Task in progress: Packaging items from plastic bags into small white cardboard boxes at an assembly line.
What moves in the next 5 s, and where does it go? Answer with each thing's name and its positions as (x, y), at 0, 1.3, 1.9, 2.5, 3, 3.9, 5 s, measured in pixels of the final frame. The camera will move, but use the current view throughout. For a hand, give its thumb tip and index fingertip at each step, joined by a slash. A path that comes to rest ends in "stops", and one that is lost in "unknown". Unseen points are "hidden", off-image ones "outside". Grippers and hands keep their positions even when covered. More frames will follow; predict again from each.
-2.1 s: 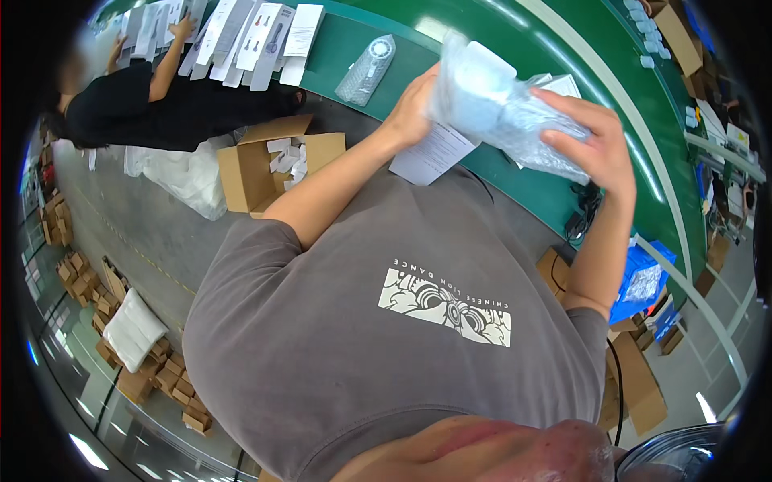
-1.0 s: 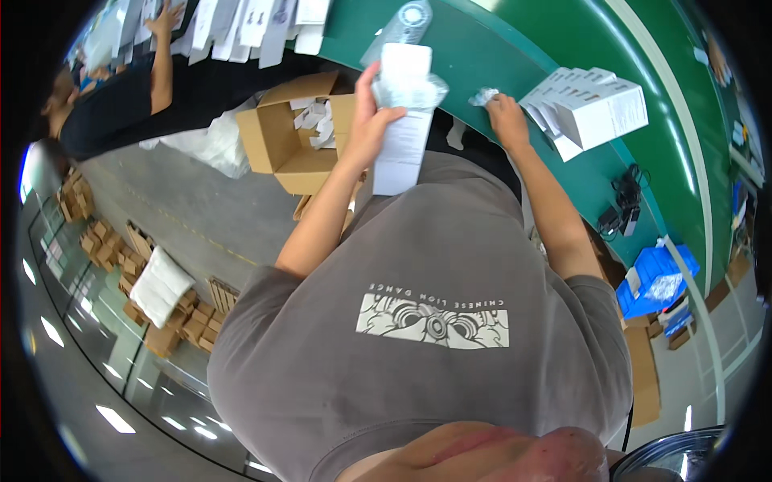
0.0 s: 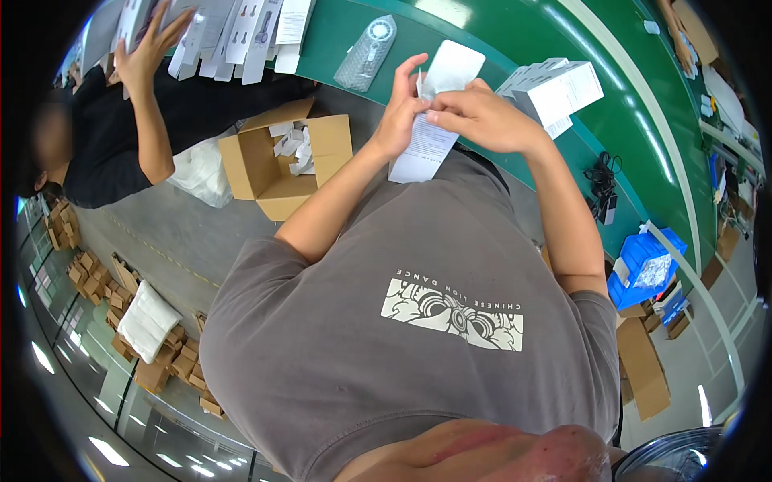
white cardboard product box: (429, 136) (435, 139) (381, 165) (424, 141) (462, 148) (544, 185) (573, 218)
bubble-wrapped handheld fan: (365, 53) (365, 53) (390, 51) (477, 86) stops
left hand: (425, 97)/(428, 58) (444, 130)/(440, 111) (384, 164)/(379, 145) (434, 131)/(434, 117) (482, 133)/(480, 116) (565, 172)/(561, 145) (584, 215)/(588, 175)
right hand: (435, 122)/(435, 116) (456, 52)/(453, 43) (411, 25)/(413, 27) (470, 92)/(458, 73) (494, 115)/(495, 91) (581, 157)/(573, 142) (601, 208)/(603, 197)

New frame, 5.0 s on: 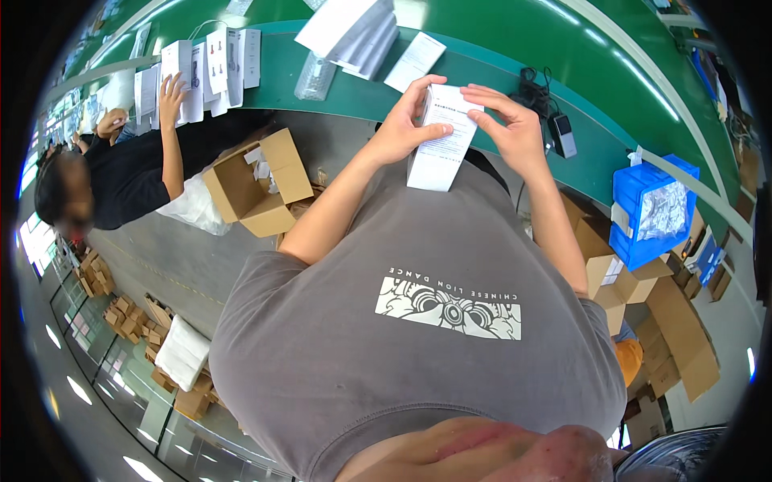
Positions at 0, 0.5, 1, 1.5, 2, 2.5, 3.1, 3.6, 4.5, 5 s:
white cardboard product box: (443, 137) (489, 145) (502, 145) (488, 116) (468, 79) (435, 79) (434, 74) (434, 67) stops
white cardboard product box: hidden hidden hidden hidden hidden hidden hidden hidden (219, 73) (189, 67)
left hand: (450, 126)/(443, 78) (491, 122)/(487, 95) (506, 123)/(499, 90) (473, 81)/(455, 55) (313, 9)/(326, 10) (361, 34)/(365, 28) (344, 45)/(358, 51) (305, 66)/(293, 61) (220, 65)/(188, 69) (202, 82)/(179, 91)
right hand: (472, 108)/(468, 92) (516, 111)/(507, 103) (523, 108)/(520, 95) (495, 104)/(495, 77) (461, 66)/(492, 56) (443, 69)/(455, 72) (442, 64)/(451, 60) (454, 51)/(455, 50) (652, 185)/(652, 183) (620, 199)/(617, 200)

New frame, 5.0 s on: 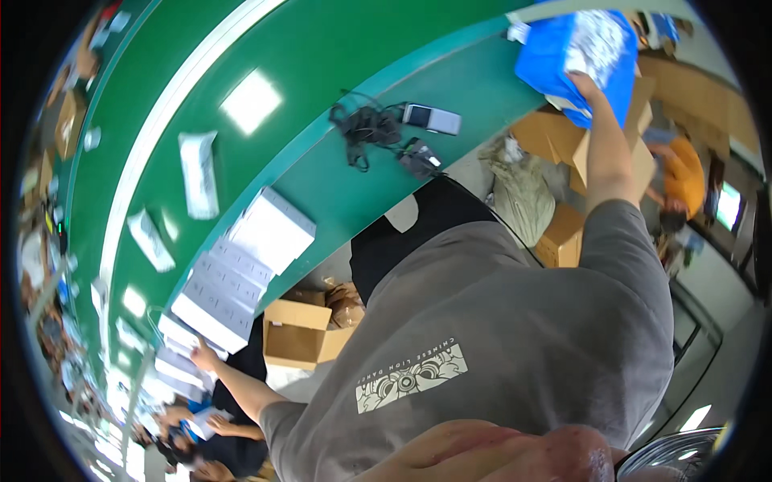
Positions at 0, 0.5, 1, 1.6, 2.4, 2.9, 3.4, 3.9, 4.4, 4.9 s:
white cardboard product box: (181, 334) (249, 383) (334, 323) (317, 304) (411, 254) (406, 227) (438, 209) (464, 223) (465, 245) (459, 275)
bubble-wrapped handheld fan: (151, 241) (151, 241) (151, 241) (241, 119) (341, 193) (342, 201) (385, 158) hidden hidden hidden
small clear accessory bag: hidden hidden hidden hidden hidden hidden (603, 87) (466, 176) hidden hidden
left hand: (198, 334)/(193, 349) (245, 408)/(238, 394) (312, 336)/(313, 297) (294, 292)/(297, 262) (346, 218)/(359, 190) (355, 198)/(353, 178) (385, 169)/(391, 155) (400, 172)/(414, 152) (400, 202)/(391, 178) (420, 236)/(414, 212)
right hand: (563, 73)/(562, 75) (557, 61)/(569, 50) (378, 310)/(334, 289) (245, 118)/(231, 121) (374, 217)/(367, 186) (558, 50)/(566, 57) (598, 70)/(600, 74) (468, 166)/(456, 160) (453, 198)/(443, 197) (460, 208)/(449, 205)

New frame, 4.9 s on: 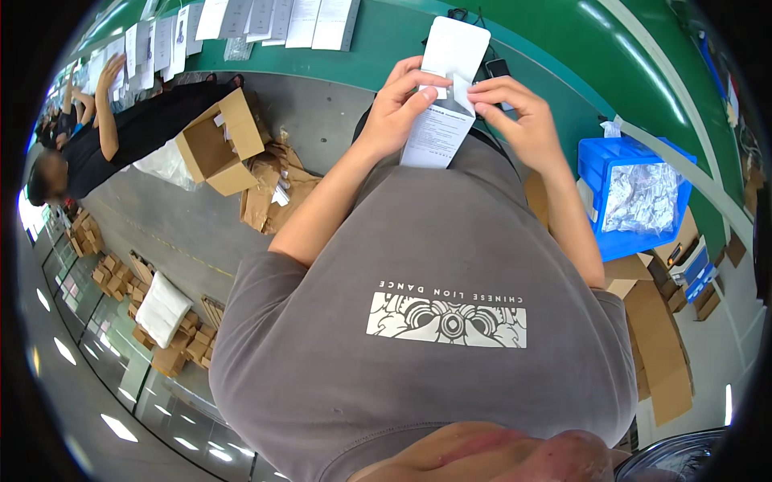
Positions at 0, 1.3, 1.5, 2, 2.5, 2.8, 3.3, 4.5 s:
white cardboard product box: (439, 124) (390, 116) (359, 93) (294, 24) outside (215, 1) stops
white cardboard product box: hidden hidden hidden hidden (178, 44) (178, 44) (182, 39) (181, 69)
bubble-wrapped handheld fan: hidden hidden hidden hidden outside outside outside (267, 27)
left hand: (432, 89)/(444, 76) (460, 101)/(448, 64) (451, 97)/(443, 64) (398, 89)/(393, 55) (295, 55)/(297, 48) (238, 79)/(242, 79) (202, 40)/(183, 40) (182, 78)/(194, 83)
right hand: (483, 98)/(477, 89) (465, 83)/(459, 73) (465, 83)/(456, 73) (421, 64)/(422, 38) (331, 0)/outside outside outside (263, 37)/(254, 14)

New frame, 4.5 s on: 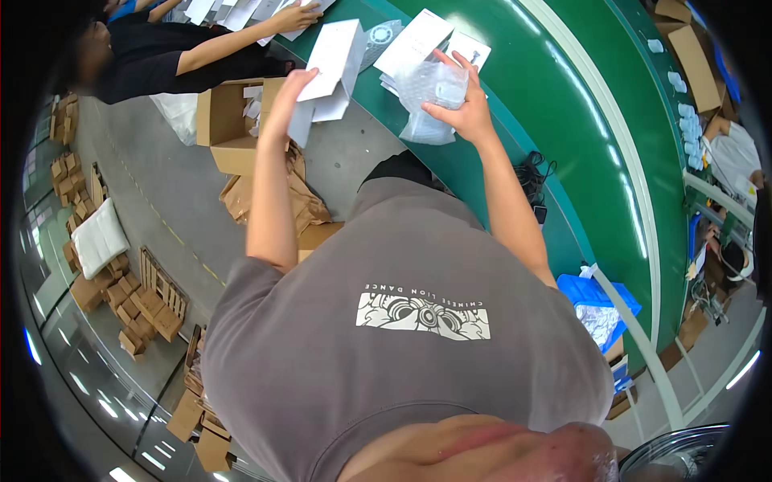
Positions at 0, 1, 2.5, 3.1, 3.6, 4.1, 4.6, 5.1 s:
white cardboard product box: (330, 70) (392, 165) (477, 245) (497, 242) (500, 247) (499, 243) (499, 252) (501, 249)
bubble-wrapped handheld fan: (432, 100) (492, 172) (500, 216) (489, 196) (491, 205) (498, 199) (497, 210) (498, 208)
bunch of clear accessory bags: hidden hidden hidden hidden hidden (604, 353) (567, 274) (566, 271)
left hand: (314, 73)/(315, 82) (382, 123)/(396, 143) (483, 195)/(498, 174) (486, 227)/(496, 170) (488, 237)/(498, 182) (493, 228)/(504, 175) (493, 238)/(502, 180) (497, 236)/(502, 179)
right hand: (425, 109)/(430, 77) (495, 166)/(484, 115) (512, 223)/(521, 212) (591, 308)/(591, 311) (564, 283)/(572, 288) (597, 338)/(601, 336) (559, 248)/(569, 250) (541, 268)/(545, 271)

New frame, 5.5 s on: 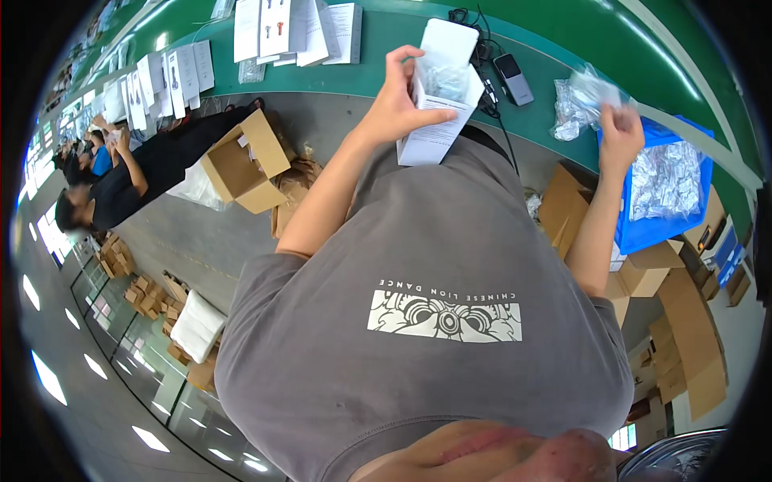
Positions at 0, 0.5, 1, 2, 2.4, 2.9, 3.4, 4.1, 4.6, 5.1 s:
stack of white product boxes: (251, 30) (251, 30) (251, 30) (251, 30) (251, 30) (251, 30) (251, 30) (277, 34) (281, 35) (301, 36)
white cardboard product box: (280, 27) (280, 27) (280, 27) (280, 27) (280, 27) (280, 27) (280, 27) (303, 29) (308, 28) (313, 25)
white cardboard product box: (438, 114) (432, 127) (426, 124) (412, 122) (410, 118) (412, 121) (393, 86) (338, 36) (347, 40) (339, 36)
small clear accessory bag: (595, 92) (444, 85) (434, 88) hidden hidden hidden hidden hidden hidden hidden
right hand: (596, 104)/(600, 105) (454, 91)/(456, 85) (439, 109)/(442, 102) (431, 47)/(426, 40) (428, 83)/(419, 74) (434, 96)/(418, 89) (419, 74)/(415, 50) (364, 23)/(358, 22) (374, 25)/(381, 24) outside

